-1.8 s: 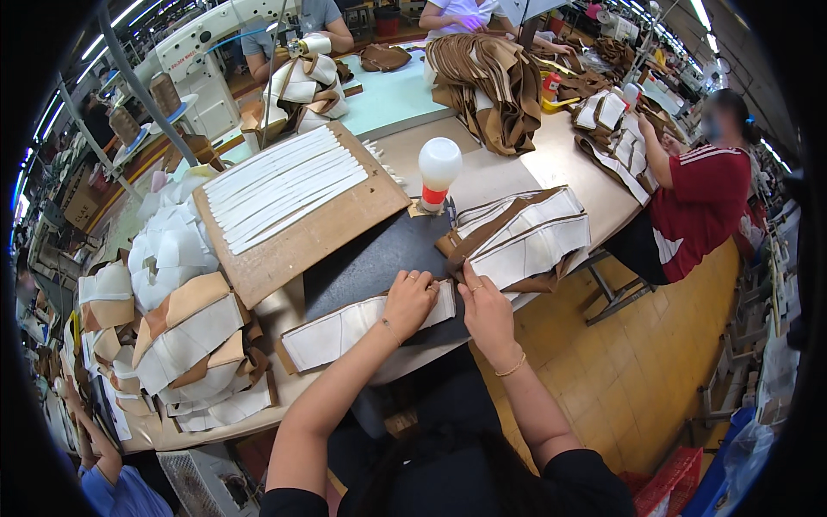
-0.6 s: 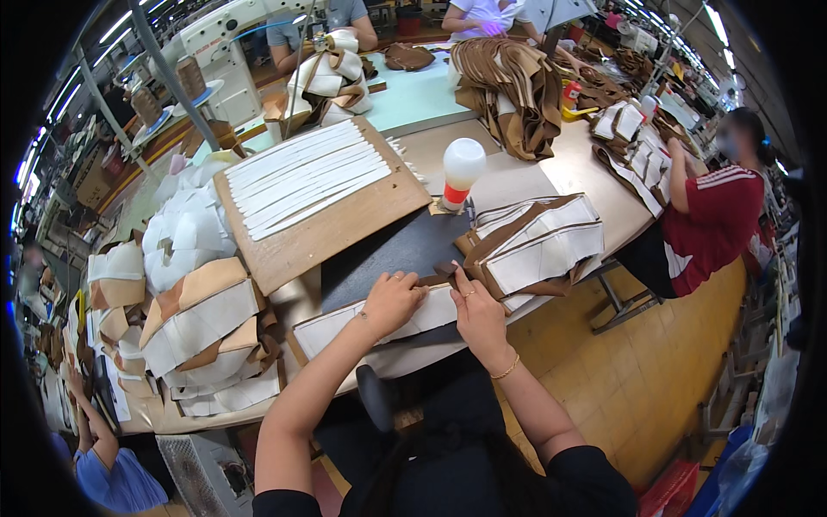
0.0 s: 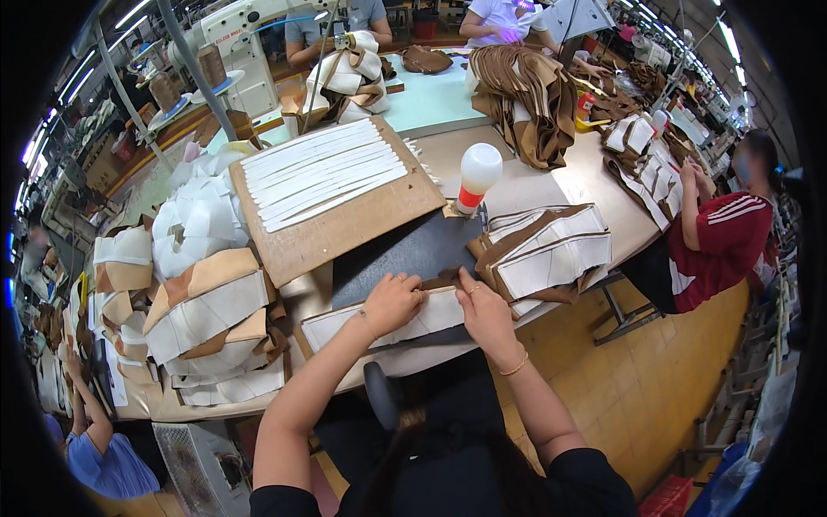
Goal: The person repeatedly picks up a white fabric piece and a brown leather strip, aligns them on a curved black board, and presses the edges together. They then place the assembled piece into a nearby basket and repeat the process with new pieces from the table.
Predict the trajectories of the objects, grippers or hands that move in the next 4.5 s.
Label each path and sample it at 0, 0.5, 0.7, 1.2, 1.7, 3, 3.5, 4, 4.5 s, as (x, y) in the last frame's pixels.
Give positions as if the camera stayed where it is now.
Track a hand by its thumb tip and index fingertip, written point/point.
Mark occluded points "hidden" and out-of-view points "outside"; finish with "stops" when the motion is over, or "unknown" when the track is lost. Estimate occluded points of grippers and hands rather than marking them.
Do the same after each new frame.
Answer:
small hammer with wooden handle: (452, 277) (467, 277) (468, 277) (454, 282) (447, 288) (423, 289) (411, 303) (408, 297) (411, 278)
white fabric and brown leather piece: (384, 323) (405, 322) (408, 323) (414, 322) (414, 324) (413, 328) (411, 330) (411, 329) (412, 318)
left hand: (422, 304)/(424, 298) (444, 289)/(445, 279) (437, 297)/(437, 292) (437, 301)/(435, 297) (424, 305)/(422, 296) (404, 317)/(407, 310) (400, 322)/(398, 316) (395, 318)/(391, 316) (394, 313)/(394, 304)
right hand: (458, 296)/(458, 268) (473, 294)/(476, 268) (478, 293)/(478, 268) (462, 299)/(462, 273) (452, 306)/(452, 278) (432, 311)/(428, 279) (425, 318)/(422, 290) (420, 313)/(415, 282) (422, 299)/(418, 269)

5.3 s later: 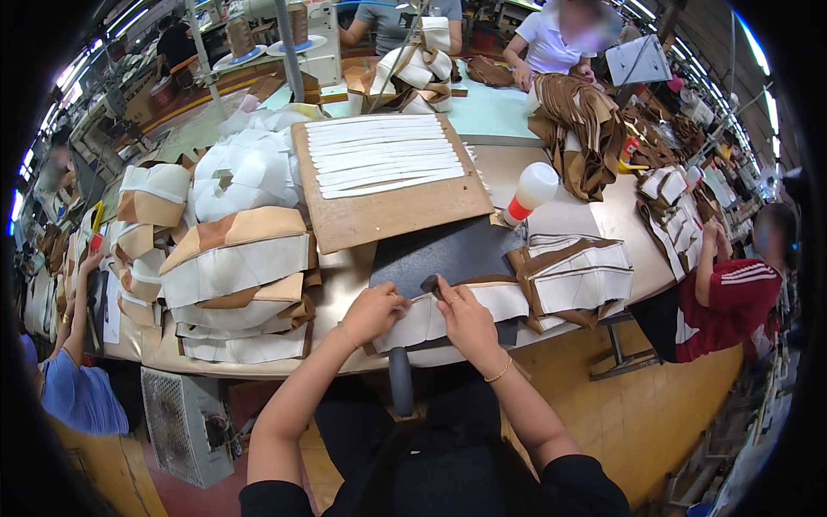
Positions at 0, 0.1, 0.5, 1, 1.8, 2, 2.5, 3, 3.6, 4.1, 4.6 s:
small hammer with wooden handle: (432, 284) (430, 279) (418, 285) (439, 290) (420, 288) (411, 290) (401, 300) (392, 289) (375, 296) (460, 287) (488, 314)
white fabric and brown leather piece: (442, 314) (440, 315) (440, 315) (447, 311) (447, 304) (448, 302) (449, 300) (448, 301) (447, 301) (435, 314) (279, 203)
left hand: (404, 316)/(406, 304) (403, 317)/(407, 305) (396, 316)/(396, 311) (409, 308)/(406, 302) (394, 312)/(395, 306) (394, 314)/(394, 307) (388, 321)/(386, 315) (386, 323)/(380, 320) (384, 323)/(370, 323) (378, 319)/(364, 314) (234, 103)/(227, 54)
right hand: (439, 305)/(439, 278) (435, 306)/(436, 277) (423, 311)/(423, 280) (446, 305)/(445, 278) (431, 306)/(428, 278) (423, 308)/(421, 280) (416, 315)/(411, 290) (399, 316)/(393, 286) (387, 323)/(380, 293) (464, 307)/(466, 286) (489, 327)/(490, 309)

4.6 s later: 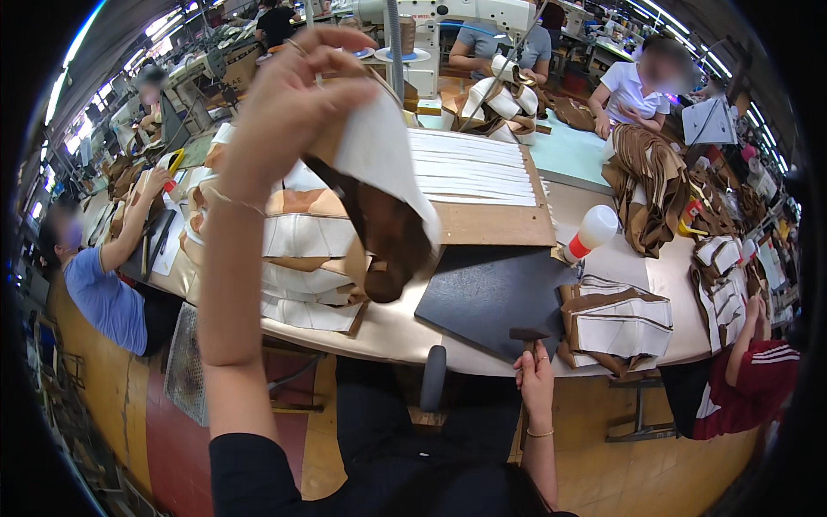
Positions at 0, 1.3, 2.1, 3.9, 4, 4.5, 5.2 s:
small hammer with wooden handle: (529, 339) (535, 370) (533, 359) (548, 351) (545, 349) (565, 317) (570, 292)
white fabric and brown leather piece: (377, 181) (304, 221) stops
white fabric and brown leather piece: (620, 333) (620, 333) (622, 328) (498, 302) (482, 303) (471, 311) (473, 312)
left hand: (362, 91)/(360, 50) (567, 325)/(559, 311) (577, 322)/(570, 312) (474, 290)/(481, 275) (513, 293)/(516, 278) (529, 311)/(531, 301) (540, 313)/(536, 310)
right hand: (527, 351)/(531, 335) (527, 377)/(538, 362) (532, 364)/(537, 351) (549, 353)/(555, 348) (542, 352)/(552, 345) (563, 334)/(573, 318) (567, 312)/(577, 294)

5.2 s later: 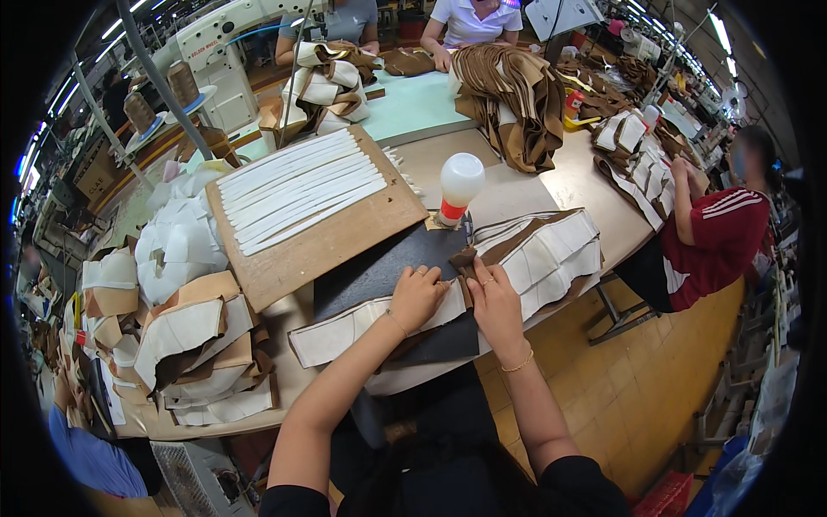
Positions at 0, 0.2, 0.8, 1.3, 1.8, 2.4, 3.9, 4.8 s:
small hammer with wooden handle: (464, 261) (463, 264) (455, 276) (438, 282) (425, 277) (416, 294) (413, 288) (389, 286)
left hand: (446, 291)/(442, 289) (445, 292)/(445, 287) (431, 300)/(431, 291) (420, 303)/(420, 296) (404, 305)/(404, 298) (395, 311)/(394, 299) (382, 317)/(379, 312) (371, 323)/(369, 317)
right hand: (471, 284)/(474, 260) (465, 289)/(467, 265) (454, 297)/(458, 272) (447, 299)/(447, 275) (430, 302)/(432, 273) (421, 313)/(420, 284) (420, 308)/(419, 279) (398, 308)/(397, 276)

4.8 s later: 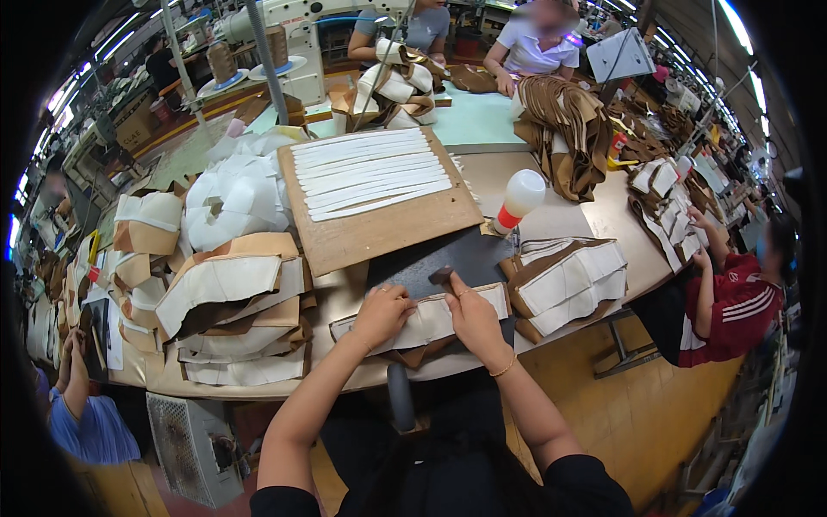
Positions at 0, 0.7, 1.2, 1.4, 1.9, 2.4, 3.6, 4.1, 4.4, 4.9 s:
small hammer with wooden handle: (442, 277) (427, 278) (425, 294) (428, 296) (412, 291) (395, 295) (409, 308) (395, 307) (394, 314) (377, 312)
white fabric and brown leather piece: (421, 321) (421, 321) (428, 320) (430, 321) (427, 321) (428, 322) (454, 308) stops
left hand: (413, 311)/(412, 306) (403, 314)/(400, 309) (414, 311)/(410, 303) (406, 313)/(404, 305) (390, 322)/(391, 312) (381, 326)/(382, 319) (388, 330)/(390, 319) (382, 339)/(381, 325) (380, 337)/(375, 329) (378, 339)/(367, 333)
right hand: (447, 299)/(451, 269) (433, 299)/(434, 271) (434, 310)/(434, 279) (436, 312)/(433, 283) (420, 312)/(419, 280) (405, 320)/(403, 292) (420, 324)/(414, 296) (408, 326)/(402, 294) (406, 331)/(398, 302) (389, 337)/(383, 309)

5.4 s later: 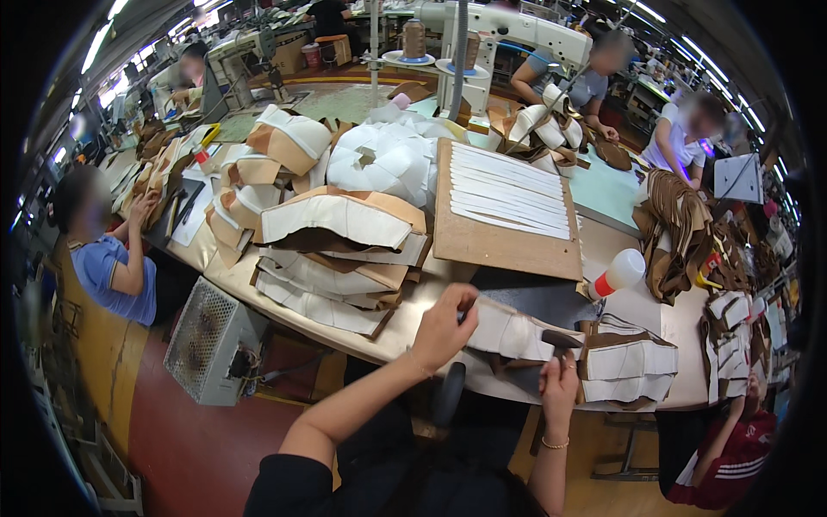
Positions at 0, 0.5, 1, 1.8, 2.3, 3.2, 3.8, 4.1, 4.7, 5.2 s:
small hammer with wooden handle: (561, 343) (557, 372) (535, 369) (554, 404) (557, 410) (583, 379) (568, 356) (580, 340) (568, 345) (576, 334)
white fabric and brown leather piece: (510, 333) (420, 133) (345, 223) stops
white fabric and brown leather piece: (629, 361) (629, 361) (629, 361) (653, 362) (764, 315) (506, 337) (490, 337) stops
left hand: (476, 308)/(471, 293) (374, 24)/outside (250, 184)/(244, 174) (630, 339)/(621, 338) (758, 199)/(760, 217) (447, 315)/(452, 297) (546, 346)/(550, 339) (549, 345)/(547, 343) (541, 344)/(544, 339) (542, 345)/(541, 342)
right hand: (551, 359)/(556, 344) (551, 382)/(557, 367) (534, 381)/(539, 370) (547, 416)/(561, 404) (550, 414)/(561, 404) (579, 386)/(587, 376) (563, 370)/(575, 355) (576, 356)/(589, 339) (565, 358)/(576, 340) (565, 353)/(579, 333)

